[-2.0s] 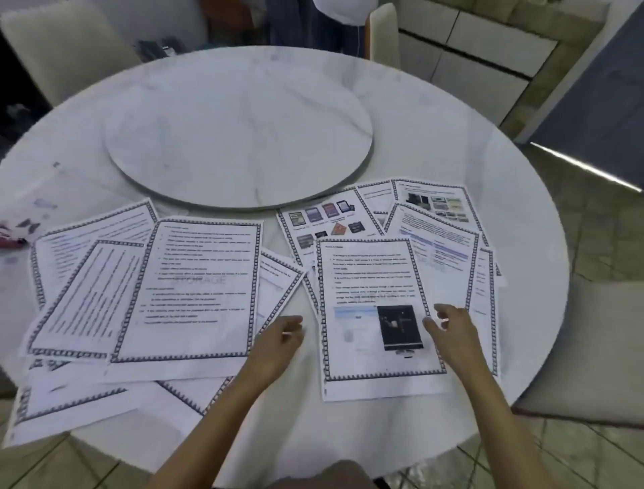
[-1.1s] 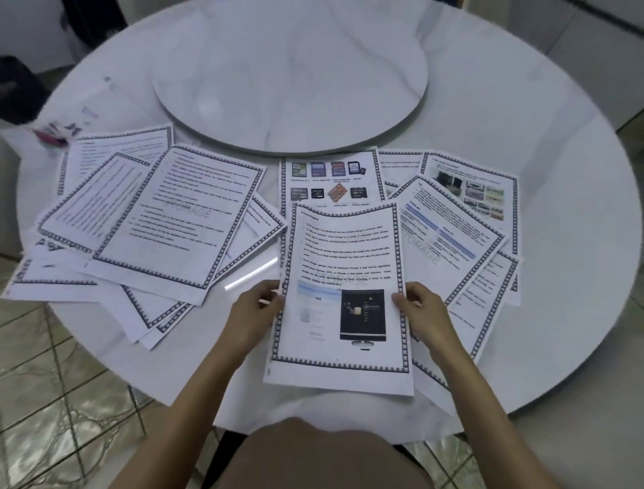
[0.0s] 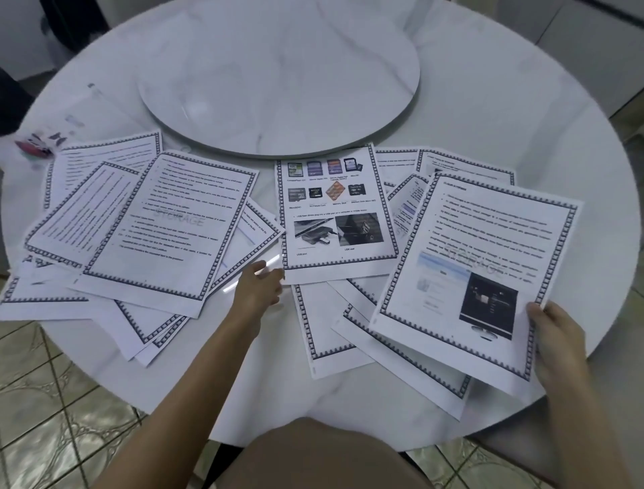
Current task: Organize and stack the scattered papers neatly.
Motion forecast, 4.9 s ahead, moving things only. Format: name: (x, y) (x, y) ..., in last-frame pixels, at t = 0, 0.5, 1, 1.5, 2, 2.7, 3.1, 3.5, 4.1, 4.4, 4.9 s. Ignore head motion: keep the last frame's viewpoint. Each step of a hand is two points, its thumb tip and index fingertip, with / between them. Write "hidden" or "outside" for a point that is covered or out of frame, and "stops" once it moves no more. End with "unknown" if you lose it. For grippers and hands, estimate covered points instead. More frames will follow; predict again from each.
sheet with monitor picture: (475, 274) (450, 282) (455, 270) (475, 278) (489, 287) (385, 310) hidden hidden hidden hidden hidden
sheet with memory card pictures: (334, 212) (346, 206) (329, 236) (325, 258) (304, 245) (370, 278) (347, 306) (300, 306) (287, 307) (287, 308) (274, 296)
sheet with blue table: (402, 212) (402, 212) (402, 212) (402, 212) (402, 212) (402, 212) (402, 212) (402, 212) (429, 257) (425, 256) (473, 253)
left hand: (282, 269)/(266, 260) (317, 240)/(319, 251) (291, 279)/(296, 286) (269, 275)/(262, 275) (257, 258)/(265, 251) (317, 286)/(324, 276) (302, 313)/(299, 295) (253, 315)/(250, 295) (237, 327)/(238, 296) (237, 319)/(238, 296) (223, 313)/(227, 293)
right hand: (530, 304)/(519, 298) (509, 308)/(498, 300) (515, 296)/(503, 288) (533, 300)/(521, 292) (553, 308)/(541, 307) (440, 290)/(427, 285) (401, 303)/(390, 306) (453, 289)/(446, 287) (447, 294)/(484, 282) (459, 292)/(461, 288) (536, 260)/(527, 255)

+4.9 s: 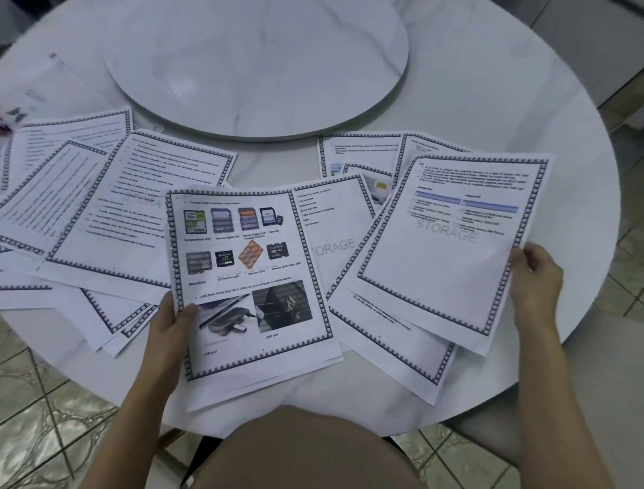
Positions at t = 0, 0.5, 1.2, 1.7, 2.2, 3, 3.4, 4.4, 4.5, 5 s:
sheet with memory card pictures: (250, 284) (248, 282) (247, 281) (234, 276) (240, 280) (252, 279) (249, 278) (244, 286) stops
sheet with blue table: (451, 242) (484, 249) (479, 254) stops
sheet of bulleted text: (392, 318) (392, 318) (392, 318) (394, 295) (380, 294) (389, 294) (362, 296) (428, 253) (474, 249) (528, 281)
left hand: (194, 302)/(199, 282) (188, 296)/(194, 276) (190, 295)/(193, 275) (174, 294)/(177, 275) (178, 295)/(184, 276) (193, 291)/(194, 272) (188, 292)/(191, 274) stops
right hand: (515, 250)/(506, 244) (551, 256)/(541, 251) (461, 252)/(464, 241) (347, 289)/(347, 267) (435, 269)/(440, 256) (419, 327)/(449, 319) (414, 327)/(430, 294) (490, 251)/(479, 251) (539, 252)/(534, 248) (585, 297)/(586, 300)

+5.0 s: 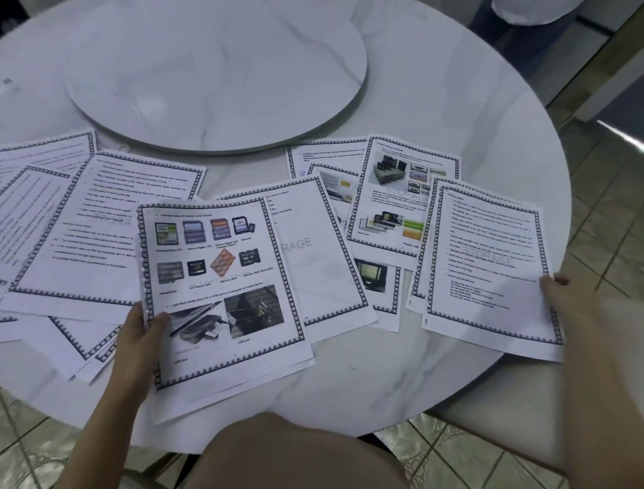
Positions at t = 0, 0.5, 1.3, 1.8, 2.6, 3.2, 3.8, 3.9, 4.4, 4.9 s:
sheet with memory card pictures: (223, 294) (223, 294) (223, 296) (223, 290) (245, 272) (224, 272) (155, 273) (152, 275) (165, 282) (160, 293)
sheet of bulleted text: (491, 267) (488, 269) (475, 268) (477, 250) (407, 184) (401, 191) (461, 211) (462, 217) (453, 242) (450, 248)
left hand: (163, 311)/(164, 294) (163, 311)/(164, 295) (163, 311)/(166, 296) (165, 306)/(167, 289) (187, 283)/(191, 267) (163, 292)/(168, 278) (100, 304)/(102, 289) (98, 306)/(100, 292) (105, 313)/(107, 295) (92, 318)/(96, 301)
right hand: (545, 278)/(548, 280) (532, 298)/(538, 303) (517, 290)/(531, 287) (523, 259)/(521, 255) (451, 196)/(450, 196) (431, 216)/(444, 215) (505, 231)/(506, 230) (509, 239)/(510, 234) (499, 258)/(498, 254) (498, 268)/(511, 261)

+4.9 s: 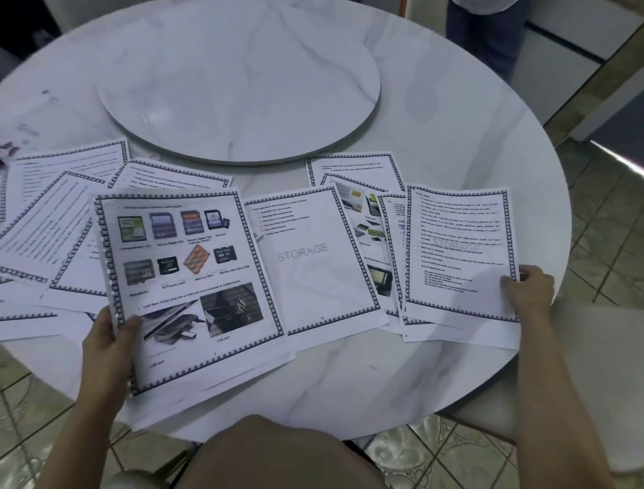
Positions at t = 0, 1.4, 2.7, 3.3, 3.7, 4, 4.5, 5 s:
sheet with memory card pictures: (193, 292) (225, 289) (290, 284) (310, 286) (314, 282) (307, 286) (293, 277) (176, 242)
mostly blank STORAGE sheet: (307, 264) (322, 257) (456, 257) (448, 265) (426, 270) (416, 272) (410, 269) (402, 241)
left hand: (134, 314)/(136, 299) (167, 306)/(170, 291) (245, 302)/(241, 289) (262, 299)/(260, 284) (269, 294)/(270, 279) (265, 292)/(269, 277) (245, 283)/(247, 265) (114, 270)/(120, 251)
right hand: (506, 277)/(517, 270) (364, 245)/(365, 238) (482, 265)/(513, 258) (471, 270)/(500, 256) (465, 269)/(468, 262) (457, 270)/(456, 266) (453, 273)/(448, 260) (445, 252)/(443, 242)

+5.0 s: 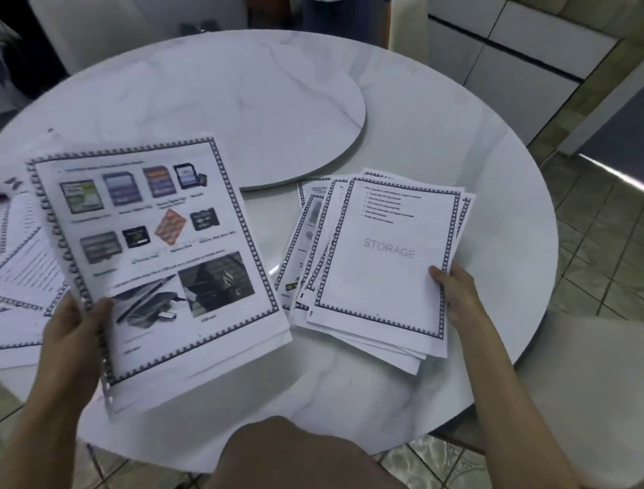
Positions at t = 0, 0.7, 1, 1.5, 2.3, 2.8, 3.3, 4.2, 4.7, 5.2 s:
sheet with memory card pictures: (166, 267) (247, 306) (252, 313) (253, 315) (254, 313) (247, 313) (196, 293) (211, 294) (215, 295) (234, 296)
mostly blank STORAGE sheet: (387, 259) (327, 307) (328, 307) (328, 307) (328, 307) (328, 307) (328, 307) (328, 307) (290, 353) (335, 323)
sheet with card reader pictures: (305, 247) (305, 247) (305, 247) (371, 262) (392, 265) (394, 265) (382, 270) (349, 318) hidden hidden
left hand: (105, 296)/(111, 278) (194, 324)/(199, 308) (198, 329)/(203, 311) (200, 331)/(204, 315) (201, 330)/(203, 313) (196, 330)/(198, 315) (161, 339)/(166, 322) (171, 337)/(174, 319) (174, 337)/(176, 320) (191, 331)/(195, 315)
right hand: (431, 269)/(428, 258) (334, 291)/(328, 284) (370, 271)/(365, 265) (396, 265)/(420, 252) (424, 269)/(445, 256) (438, 263)/(437, 259) (421, 265)/(420, 272) (356, 310)/(348, 304) (313, 301)/(304, 308) (366, 304)/(361, 299)

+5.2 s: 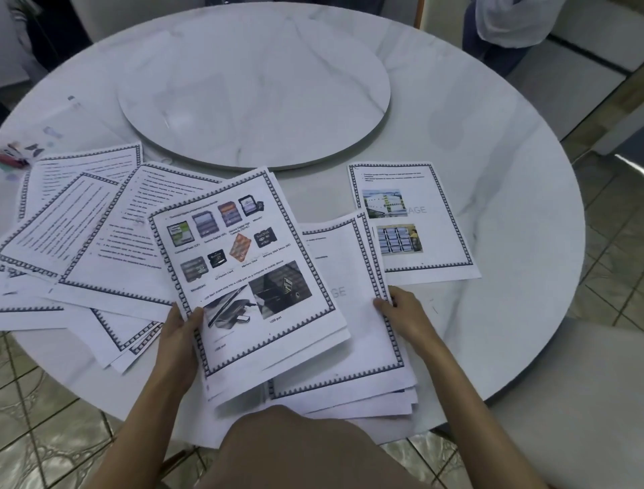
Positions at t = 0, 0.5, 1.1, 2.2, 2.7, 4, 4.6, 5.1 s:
sheet with memory card pictures: (243, 277) (279, 288) (280, 291) (297, 303) (310, 310) (344, 216) (361, 215) (361, 220)
mostly blank STORAGE sheet: (342, 313) (362, 310) (362, 310) (370, 314) hidden hidden hidden hidden
sheet with two pictures: (410, 218) (408, 218) (392, 236) hidden hidden hidden hidden hidden
left hand: (199, 309)/(203, 293) (233, 306)/(235, 289) (233, 306)/(234, 294) (243, 310)/(249, 294) (252, 317)/(262, 299) (293, 248)/(286, 223) (298, 248)/(296, 231) (296, 265)/(298, 248)
right hand: (376, 297)/(370, 291) (453, 259)/(465, 252) (435, 277)/(457, 259) (374, 323)/(375, 315) (359, 308)/(352, 294) (400, 243)/(402, 231) (402, 245)/(403, 241) (404, 261)/(401, 253)

